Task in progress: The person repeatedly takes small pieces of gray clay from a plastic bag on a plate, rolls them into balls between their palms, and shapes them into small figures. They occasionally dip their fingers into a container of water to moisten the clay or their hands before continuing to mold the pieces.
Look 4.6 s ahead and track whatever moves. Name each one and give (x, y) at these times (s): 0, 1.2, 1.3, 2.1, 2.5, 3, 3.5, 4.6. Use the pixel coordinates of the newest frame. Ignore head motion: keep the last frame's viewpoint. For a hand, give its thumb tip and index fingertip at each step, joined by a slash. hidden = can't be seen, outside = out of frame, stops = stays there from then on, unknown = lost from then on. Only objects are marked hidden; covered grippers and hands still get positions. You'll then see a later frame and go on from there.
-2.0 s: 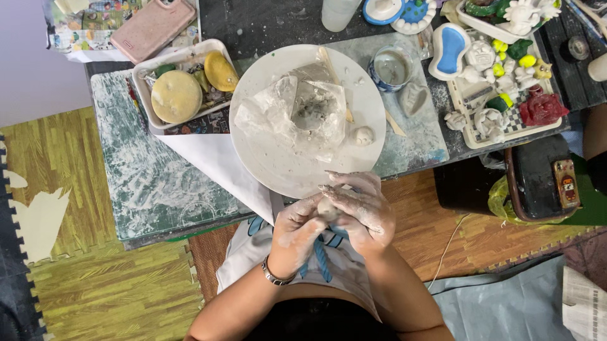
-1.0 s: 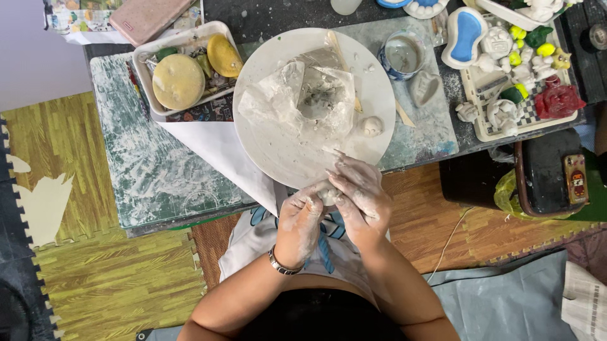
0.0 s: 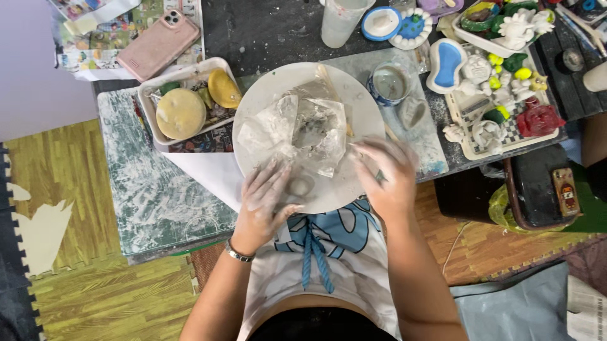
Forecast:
small piece of gray clay: hidden hidden hidden (322, 128) (331, 132) (356, 141) (348, 157) (329, 212)
left hand: (301, 207)/(287, 166) (323, 145)/(321, 138) (320, 143)/(317, 138) (324, 140)/(322, 135) (331, 141)/(324, 137) (320, 144)/(323, 127) (316, 163)/(316, 155) (331, 217)/(335, 214)
right hand: (354, 161)/(357, 148) (335, 154)/(337, 145) (333, 155)/(334, 142) (333, 134)/(329, 134) (333, 139)/(326, 134) (369, 127)/(359, 130) (352, 160)/(352, 150) (332, 226)/(333, 212)

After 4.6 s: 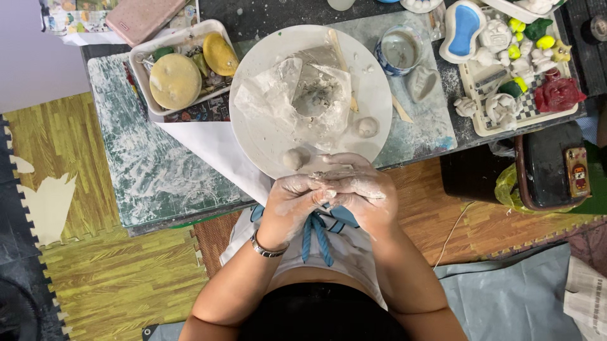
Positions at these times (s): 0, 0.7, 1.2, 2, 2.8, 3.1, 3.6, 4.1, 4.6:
left hand: (326, 192)/(331, 190) (332, 199)/(340, 192) (328, 197)/(333, 197) (342, 240)/(355, 214) (302, 162)/(309, 144) (305, 131)/(317, 115) (303, 129)/(307, 115) (304, 127)/(308, 105) (316, 134)/(316, 102)
right hand: (327, 202)/(328, 187) (331, 199)/(336, 188) (326, 211)/(327, 185) (339, 241)/(341, 228) (391, 184)/(394, 181) (438, 185)/(413, 185) (419, 197)/(410, 190) (404, 186)/(406, 179) (406, 193)/(397, 195)

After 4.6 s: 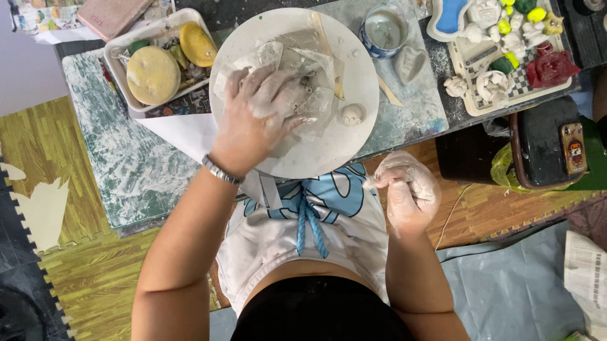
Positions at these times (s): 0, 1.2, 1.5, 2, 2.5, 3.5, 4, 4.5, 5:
small piece of gray clay: hidden hidden hidden hidden hidden (315, 95) (313, 101) (308, 131) (308, 136)
left hand: (301, 124)/(299, 91) (283, 185)/(243, 155) (283, 181)/(242, 151) (284, 174)/(249, 138) (283, 181)/(252, 151) (284, 166)/(253, 126) (285, 167)/(250, 123) (299, 127)/(308, 122) (312, 145)/(320, 143)
right hand: (393, 179)/(384, 182) outside outside outside outside (316, 108)/(313, 95) (312, 105)/(316, 97) (314, 137)/(316, 122) (308, 147)/(306, 124)

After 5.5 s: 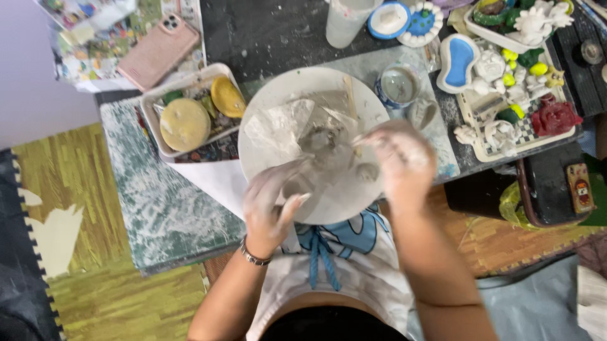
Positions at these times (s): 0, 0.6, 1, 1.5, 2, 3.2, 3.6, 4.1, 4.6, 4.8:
small piece of gray clay: hidden hidden hidden hidden hidden hidden hidden (315, 202) (324, 204) (328, 205)
left hand: (304, 193)/(293, 168) (281, 205)/(259, 170) (283, 205)/(260, 168) (284, 206)/(260, 169) (232, 199)/(229, 167) (292, 201)/(371, 194) (296, 178)/(359, 171) (292, 172)/(362, 170) (288, 180)/(355, 160) (335, 195)/(356, 190)
right hand: (374, 137)/(370, 139) (356, 3)/outside (366, 16)/(372, 0) outside (351, 45)/(357, 36) (329, 256)/(327, 237) (325, 221)/(325, 205) (324, 207)/(321, 202) (340, 214)/(338, 212) (361, 204)/(361, 194)

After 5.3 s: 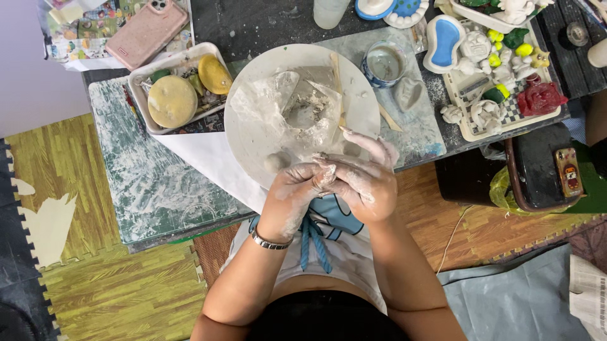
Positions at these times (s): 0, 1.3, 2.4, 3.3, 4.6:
small piece of gray clay: (322, 170) hidden (315, 176) (312, 173) (309, 179)
left hand: (325, 174)/(336, 174) (327, 198)/(328, 197) (307, 181)/(318, 172) (305, 182)/(311, 158) (302, 180)/(309, 178)
right hand: (324, 182)/(323, 160) (321, 202)/(315, 180) (329, 207)/(337, 165) (344, 190)/(354, 156) (311, 214)/(342, 171)

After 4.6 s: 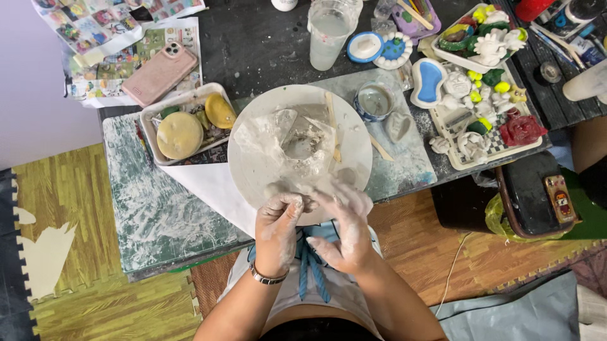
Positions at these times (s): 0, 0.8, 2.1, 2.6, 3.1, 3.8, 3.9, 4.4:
left hand: (299, 203)/(306, 201) (303, 199)/(311, 196) (296, 201)/(323, 196) (276, 186)/(275, 141) (255, 185)/(296, 138) (357, 222)/(355, 177) (351, 202)/(346, 157) (345, 210)/(348, 188)
right hand: (308, 234)/(335, 193) (342, 208)/(339, 187) (332, 208)/(330, 189) (302, 249)/(294, 190) (308, 241)/(298, 195) (402, 142)/(387, 103) (382, 139)/(361, 110) (383, 142)/(364, 116)

